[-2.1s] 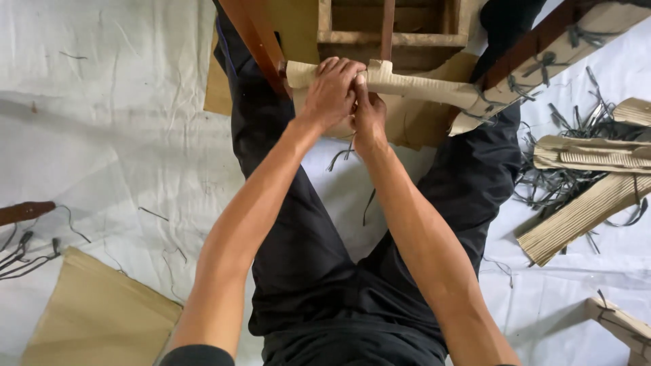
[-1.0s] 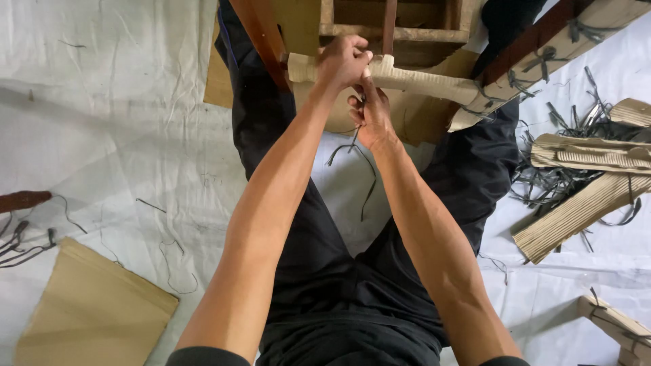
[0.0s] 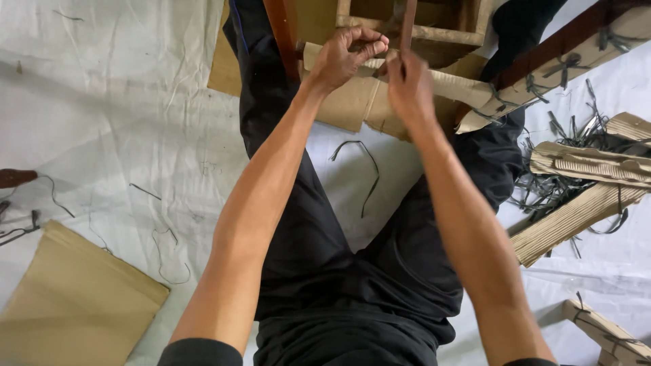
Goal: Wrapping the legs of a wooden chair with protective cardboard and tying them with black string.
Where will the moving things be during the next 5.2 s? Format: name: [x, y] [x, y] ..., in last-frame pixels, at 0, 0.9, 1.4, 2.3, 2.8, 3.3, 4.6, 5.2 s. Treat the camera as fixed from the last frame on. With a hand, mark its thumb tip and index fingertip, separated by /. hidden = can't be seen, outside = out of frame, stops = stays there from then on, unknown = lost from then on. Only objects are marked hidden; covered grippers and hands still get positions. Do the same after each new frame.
black string: [384, 59] [380, 53] [375, 64] [371, 55] [379, 56] [378, 64] [373, 75] [373, 76]
left hand: [381, 48]/[383, 42] [383, 51]/[386, 49] [376, 45]/[379, 44] [371, 36]/[375, 34] [365, 45]/[367, 37] [377, 64]/[373, 40] [360, 102]/[355, 104] [360, 99]/[360, 104]
right hand: [392, 53]/[387, 69] [385, 60]/[383, 44] [381, 62]/[378, 57] [372, 58]/[373, 60] [385, 41]/[380, 57] [384, 61]/[382, 58] [392, 37]/[402, 43] [376, 58]/[385, 62]

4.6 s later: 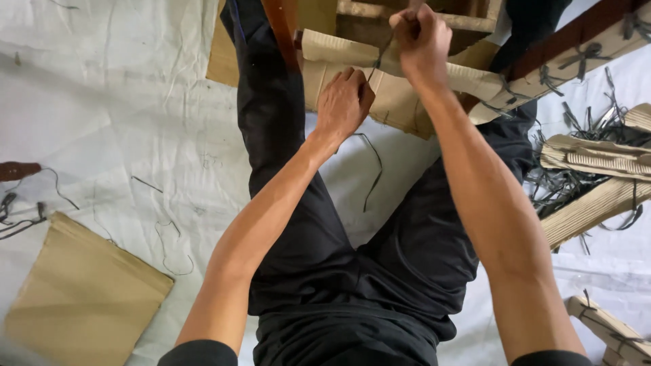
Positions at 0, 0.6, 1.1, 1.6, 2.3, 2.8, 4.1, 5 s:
left hand: [366, 87]/[360, 89] [366, 84]/[365, 90] [363, 84]/[362, 90] [386, 17]/[377, 28] [368, 65]/[368, 63] [370, 34]/[374, 22] [372, 47]/[366, 43] [375, 44]/[371, 38]
right hand: [401, 18]/[411, 24] [383, 41]/[393, 45] [392, 36]/[397, 41] [382, 49]/[382, 41] [384, 41]/[387, 47] [381, 50]/[385, 49] [383, 49]/[387, 37] [385, 49]/[390, 42]

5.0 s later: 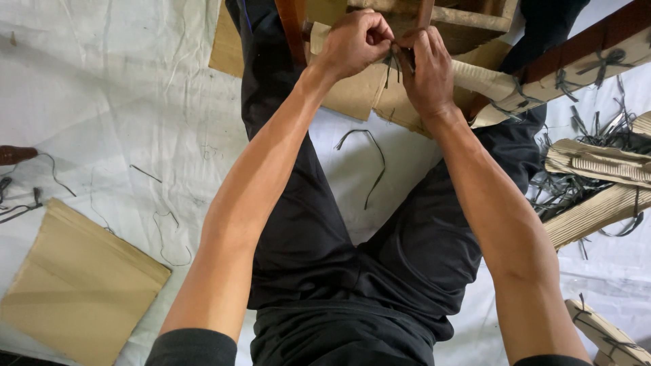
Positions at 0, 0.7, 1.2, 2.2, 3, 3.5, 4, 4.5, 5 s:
black string: [380, 150] [380, 150] [384, 149] [399, 149] [351, 92] [359, 67] [356, 69] [364, 51] [367, 55]
left hand: [390, 43]/[386, 36] [382, 38]/[376, 34] [360, 150]/[358, 137] [368, 163]/[366, 153] [366, 58]/[364, 37] [374, 27]/[363, 31] [374, 30]/[374, 26] [374, 38]/[373, 36] [374, 31]/[366, 32]
right hand: [400, 49]/[406, 41] [398, 72]/[402, 68] [390, 152]/[397, 147] [398, 145]/[395, 149] [363, 68]/[367, 63] [360, 69]/[361, 68] [354, 89]/[346, 92] outside/[388, 12] [369, 88]/[363, 86]

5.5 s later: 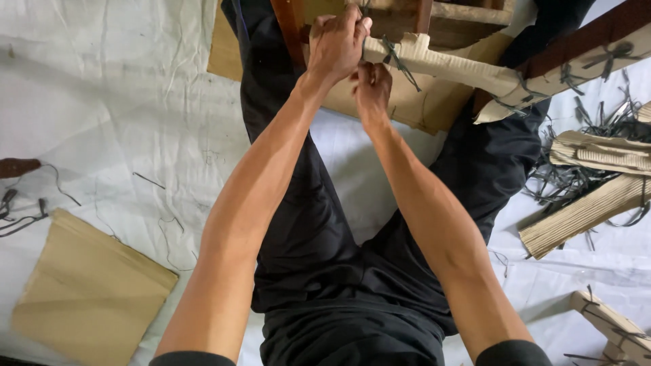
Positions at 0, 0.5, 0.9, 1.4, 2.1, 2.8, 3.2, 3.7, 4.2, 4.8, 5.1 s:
left hand: [369, 18]/[360, 20] [356, 49]/[348, 54] [357, 49]/[356, 59] [353, 48]/[352, 51] [351, 88]/[352, 93] [344, 26]/[346, 27] [366, 55]/[363, 48] [359, 41]/[359, 65] [344, 56]/[350, 68] [342, 61]/[346, 68] [347, 61]/[348, 64]
right hand: [360, 63]/[359, 72] [334, 118]/[340, 110] [367, 90]/[366, 84] [368, 28]/[365, 26] [380, 4]/[373, 16] [360, 45]/[365, 39] [367, 52]/[365, 45] [370, 53]/[366, 46] [378, 19]/[382, 19] [375, 24]/[376, 24] [365, 27]/[365, 27]

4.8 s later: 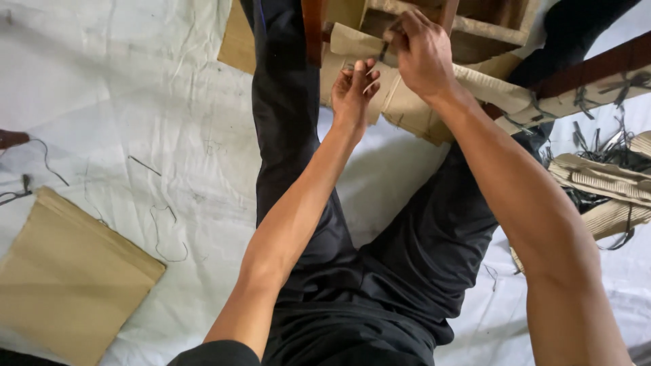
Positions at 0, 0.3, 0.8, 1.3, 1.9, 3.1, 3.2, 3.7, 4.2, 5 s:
black string: [382, 51] [378, 48] [375, 40] [381, 46] [383, 39] [378, 49] stops
left hand: [355, 60]/[358, 68] [362, 60]/[362, 63] [377, 13]/[369, 15] [368, 38]/[366, 32] [377, 47]/[372, 37] [373, 37]/[371, 27] [373, 36]/[375, 28] [375, 42]/[372, 32] [375, 43]/[373, 32] [372, 42]/[367, 27]
right hand: [393, 26]/[394, 27] [383, 28]/[383, 28] [380, 41]/[379, 31] [383, 33]/[386, 32] [384, 35]/[385, 36] [383, 44]/[391, 37] [383, 42]/[392, 35] [382, 45]/[392, 40] [382, 43]/[393, 39] [394, 46]/[394, 46]

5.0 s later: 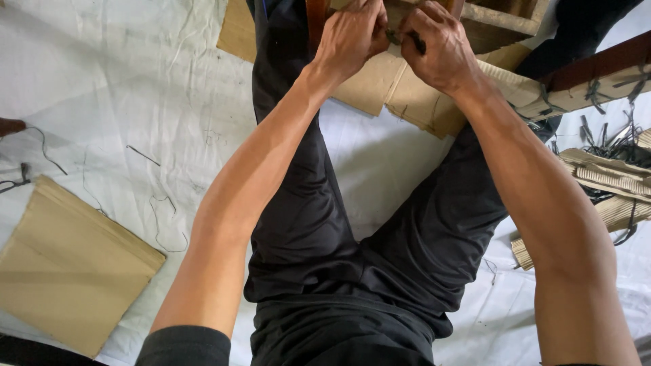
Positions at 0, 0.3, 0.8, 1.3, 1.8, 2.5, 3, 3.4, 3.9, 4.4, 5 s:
black string: hidden hidden hidden hidden hidden hidden hidden [542, 225] [502, 172] [371, 137] [336, 72]
left hand: [385, 34]/[380, 17] [382, 34]/[379, 19] [391, 25]/[392, 13] [389, 34]/[389, 26] [370, 193]/[371, 183] [368, 195]/[370, 188] [369, 203]/[373, 196] [368, 203]/[371, 197] [376, 193]/[380, 187] [348, 94]/[347, 93] [352, 24]/outside
right hand: [407, 38]/[408, 37] [413, 42]/[412, 36] [421, 23]/[419, 20] [463, 32]/[465, 20] [384, 160]/[385, 154] [550, 194]/[557, 186] [507, 197]/[523, 188] [538, 229]/[537, 227] [499, 195]/[496, 193] [374, 141]/[370, 138] [353, 34]/[353, 23]

